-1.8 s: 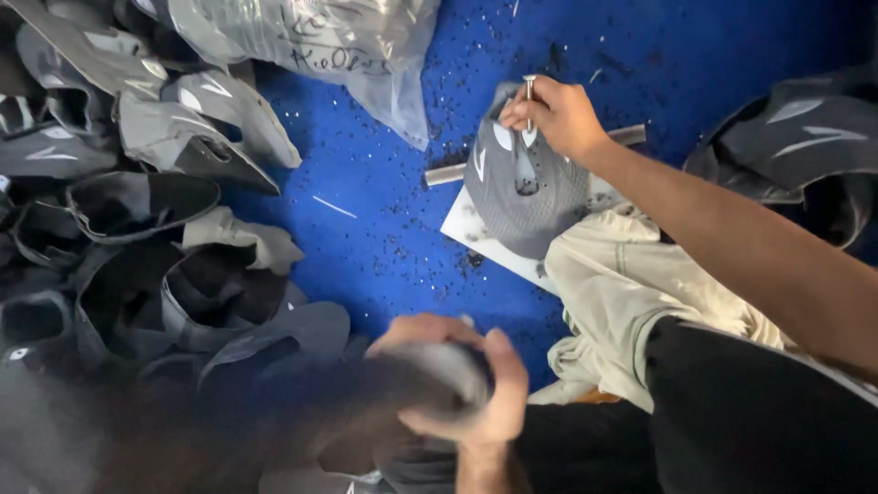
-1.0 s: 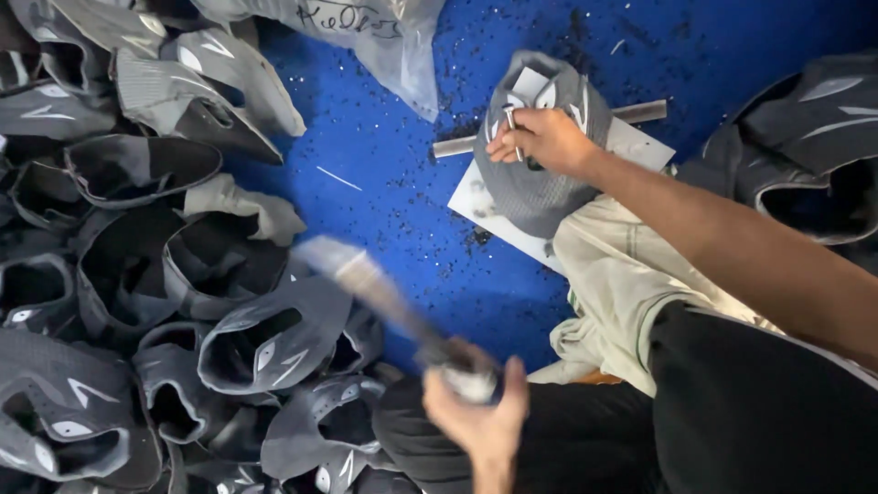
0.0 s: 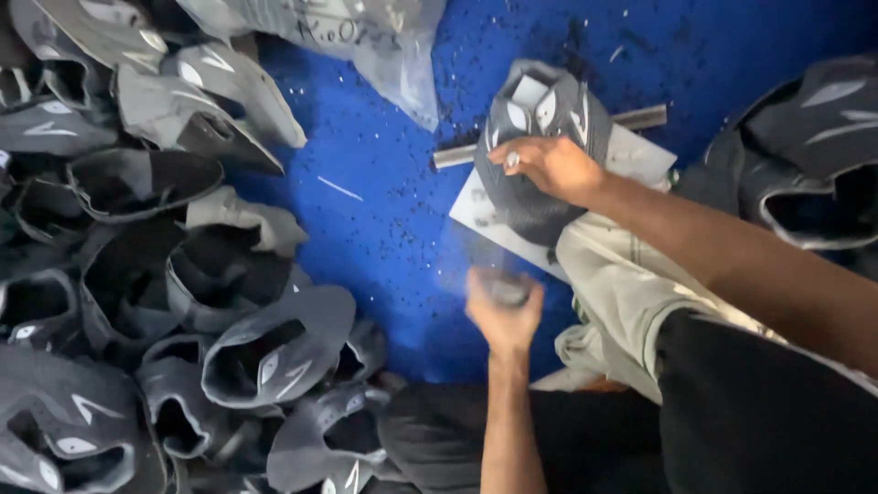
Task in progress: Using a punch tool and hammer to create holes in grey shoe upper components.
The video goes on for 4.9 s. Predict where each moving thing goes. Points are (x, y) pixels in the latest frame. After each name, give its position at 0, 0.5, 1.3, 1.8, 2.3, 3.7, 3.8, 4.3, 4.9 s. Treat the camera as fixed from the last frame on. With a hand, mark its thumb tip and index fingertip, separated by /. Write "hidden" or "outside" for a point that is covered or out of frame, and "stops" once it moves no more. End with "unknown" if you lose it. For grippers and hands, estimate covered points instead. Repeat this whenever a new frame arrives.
small metal hole punch: (513, 161) (515, 115) (515, 100) (515, 91) (604, 37) (795, 46) (816, 47) hidden hidden
flat metal striking bar with taped handle: (494, 281) (457, 399) (509, 204) (449, 408) (498, 363) (570, 304) stops
grey shoe upper with white markings: hidden hidden hidden hidden hidden outside (702, 75) (568, 159) (560, 136)
left hand: (533, 284)/(500, 280) (512, 287)/(474, 283) (535, 264)/(504, 258) (512, 277)/(476, 287) (516, 387)/(476, 383) (512, 307)/(489, 290) (565, 289)/(515, 251) (493, 156)/(486, 145) (538, 220)/(549, 186)
right hand: (520, 158)/(503, 153) (515, 129)/(507, 134) (520, 131)/(507, 118) (520, 103)/(510, 103) (601, 46)/(593, 46) (861, 8)/outside (787, 88)/(759, 80) (602, 154)/(607, 66) (626, 185)/(587, 153)

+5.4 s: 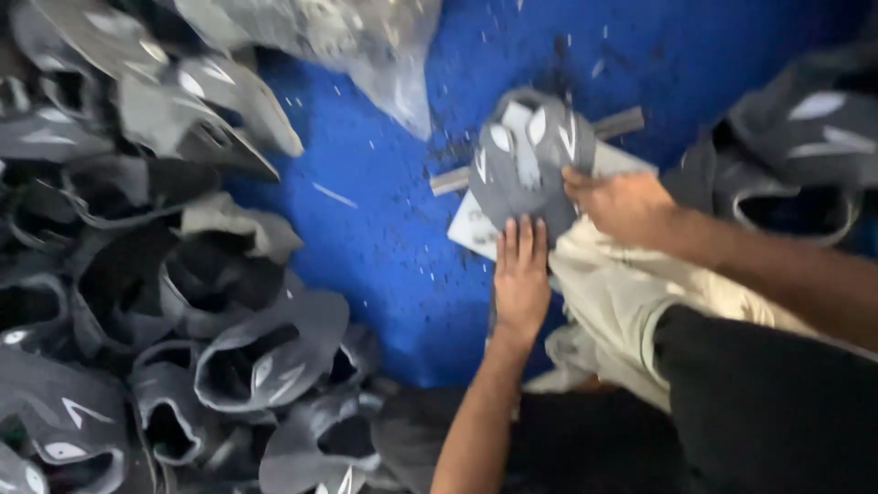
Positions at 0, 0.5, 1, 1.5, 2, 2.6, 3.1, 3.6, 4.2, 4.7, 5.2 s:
small metal hole punch: hidden (556, 125) (528, 153) (547, 139) (523, 169) (526, 145) (527, 118) (530, 108) (498, 165) (499, 161) (492, 148)
flat metal striking bar with taped handle: (533, 334) (533, 334) (460, 321) (500, 262) (453, 369) (497, 283) (447, 386) (405, 412) (416, 298) (473, 257) (467, 241)
left hand: (539, 265)/(539, 227) (534, 339)/(499, 300) (522, 386)/(465, 344) (541, 303)/(512, 292) (524, 294)/(490, 284) (529, 274)/(503, 276) (521, 280)/(487, 279) (511, 305)/(468, 303) (497, 335)/(465, 338) (515, 298)/(489, 298) (511, 287)/(483, 284)
right hand: (593, 219)/(569, 197) (548, 146)/(541, 144) (531, 165)/(527, 167) (541, 147)/(528, 148) (533, 168)/(520, 171) (536, 149)/(517, 146) (525, 133)/(515, 133) (525, 117)/(519, 122) (492, 163)/(486, 165) stops

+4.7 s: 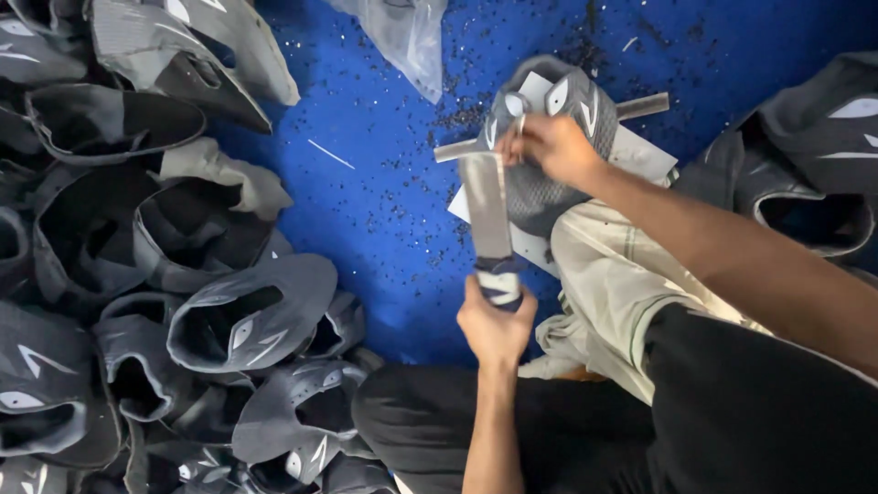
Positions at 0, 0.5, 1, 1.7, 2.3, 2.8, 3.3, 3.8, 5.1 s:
small metal hole punch: (519, 134) (512, 120) (517, 99) (523, 68) (533, 90) (617, 77) hidden hidden (688, 112)
flat metal striking bar with taped handle: (491, 233) (484, 216) (501, 203) (470, 221) (485, 262) (507, 328) stops
grey shoe upper with white markings: (547, 144) (547, 144) (547, 144) (547, 144) (547, 144) (568, 124) hidden hidden hidden
grey shoe upper with white markings: hidden hidden hidden hidden hidden hidden hidden (537, 242) (555, 148)
left hand: (524, 280)/(498, 278) (521, 268)/(492, 263) (527, 267)/(497, 256) (520, 275)/(491, 271) (524, 311)/(491, 298) (507, 117)/(482, 112) (449, 265)/(457, 255) (488, 237)/(477, 226) (512, 202)/(471, 191)
right hand: (517, 142)/(504, 140) (516, 135)/(502, 133) (515, 137)/(507, 128) (511, 76)/(505, 81) (532, 89)/(530, 86) (608, 78)/(603, 68) outside (607, 202)/(586, 152) (680, 117)/(664, 96)

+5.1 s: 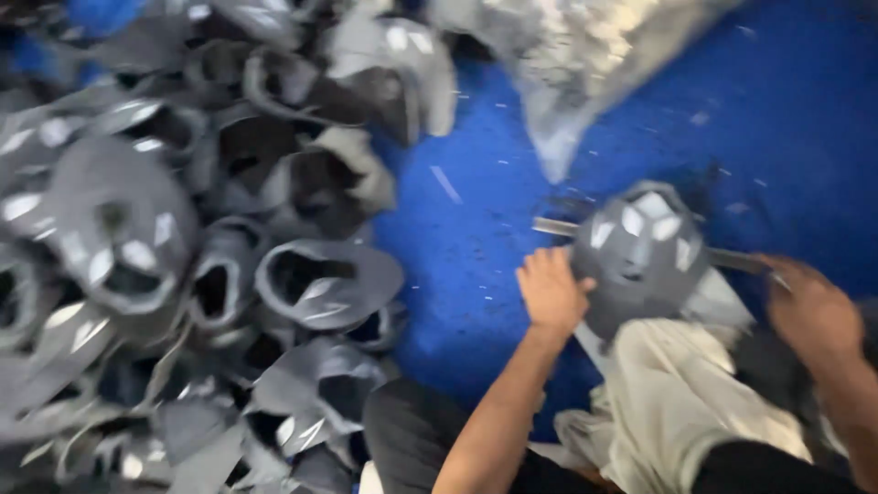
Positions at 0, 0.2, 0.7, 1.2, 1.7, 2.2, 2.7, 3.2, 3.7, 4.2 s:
small metal hole punch: (779, 281) (777, 265) (802, 260) (633, 344) (730, 241) (660, 241) (651, 269) (664, 245) (679, 222) (681, 212)
flat metal striking bar with taped handle: (558, 381) (558, 381) (558, 381) (558, 381) (560, 355) (550, 381) (555, 384) (585, 293) (608, 277) (615, 278)
long narrow metal strip: (652, 246) (670, 246) (682, 245) stops
left hand: (592, 286)/(561, 261) (608, 262)/(576, 223) (619, 261)/(579, 221) (588, 400)/(544, 336) (566, 417)/(528, 355) (554, 429)/(528, 381) (614, 375)/(580, 335) (609, 378)/(579, 360) (613, 355)/(586, 337) (618, 349)/(591, 329)
right hand: (771, 282)/(762, 259) (774, 275)/(772, 252) (782, 266)/(782, 259) (637, 351)/(628, 353) (707, 246)/(704, 248) (655, 244)/(652, 245) (657, 267)/(634, 261) (661, 242)/(653, 242) (666, 227)/(658, 227) (670, 221)/(664, 220)

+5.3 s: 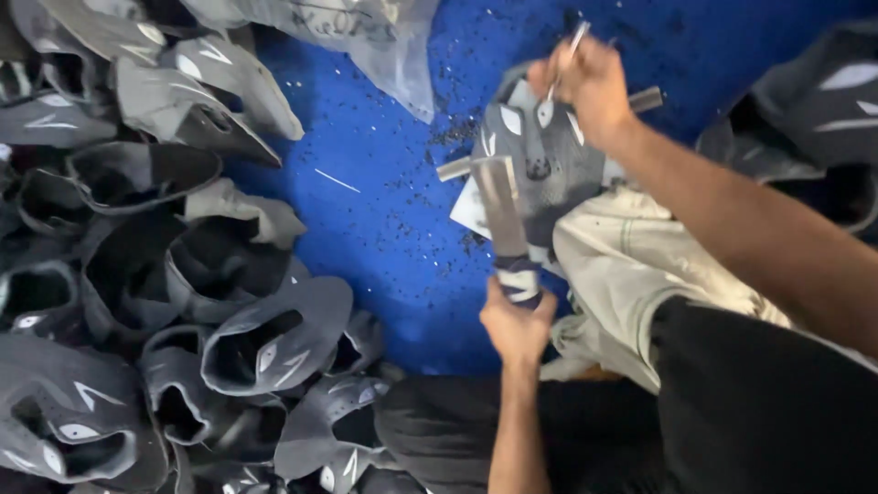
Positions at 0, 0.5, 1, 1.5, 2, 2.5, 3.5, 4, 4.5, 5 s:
small metal hole punch: (568, 58) (508, 137) (503, 125) (500, 111) (503, 100) (503, 80) (600, 85) outside hidden hidden
flat metal striking bar with taped handle: (508, 233) (410, 464) (364, 317) (415, 260) (437, 244) (456, 226) (515, 325) stops
grey shoe upper with white markings: (540, 158) (540, 158) (540, 158) (540, 158) (540, 158) (540, 158) (539, 136) hidden hidden hidden
grey shoe upper with white markings: hidden hidden hidden hidden hidden hidden hidden outside (504, 236) (513, 58)
left hand: (540, 281)/(510, 272) (490, 365)/(434, 366) (503, 310)/(467, 306) (506, 304)/(468, 305) (505, 295)/(467, 288) (510, 277)/(481, 271) (493, 144)/(454, 134) (377, 273)/(389, 260) (485, 236)/(469, 216) (473, 94)/(492, 48)
right hand: (555, 70)/(544, 82) (503, 146)/(495, 149) (497, 128)/(491, 132) (492, 114)/(488, 121) (494, 107)/(489, 112) (493, 86)/(486, 94) (601, 96)/(586, 71) outside (584, 226)/(545, 213) (564, 53)/(532, 1)

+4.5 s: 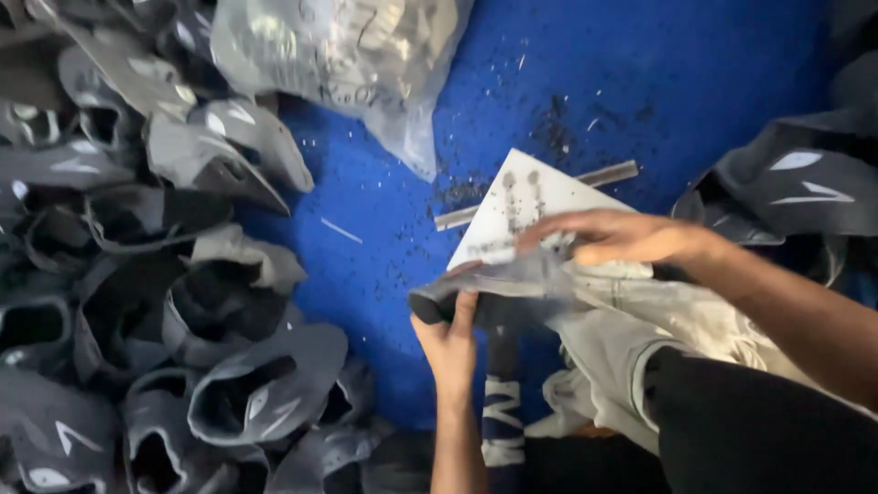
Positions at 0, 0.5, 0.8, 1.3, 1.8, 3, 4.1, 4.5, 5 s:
small metal hole punch: hidden hidden hidden (556, 174) (531, 189) (531, 215) (528, 157) (529, 168) (499, 194)
flat metal striking bar with taped handle: (502, 391) (502, 391) (502, 391) (502, 382) (502, 373) (510, 278) (485, 267) (495, 259) (418, 322)
grey shoe upper with white markings: (497, 291) (500, 134) (519, 209) stops
left hand: (478, 290)/(464, 272) (466, 166)/(481, 129) (499, 281)/(520, 248) (531, 345)/(524, 315) (540, 434)/(493, 395) (541, 332)/(510, 318) (533, 314)/(502, 300) (527, 293)/(495, 282) (504, 376)/(471, 369)
right hand: (568, 282)/(533, 270) (546, 131)/(515, 90) (593, 250)/(550, 217) (548, 195)/(540, 186) (528, 202)/(521, 203) (534, 211)/(518, 206) (522, 163)/(514, 164) (532, 169)/(519, 164) (494, 195)/(489, 197)

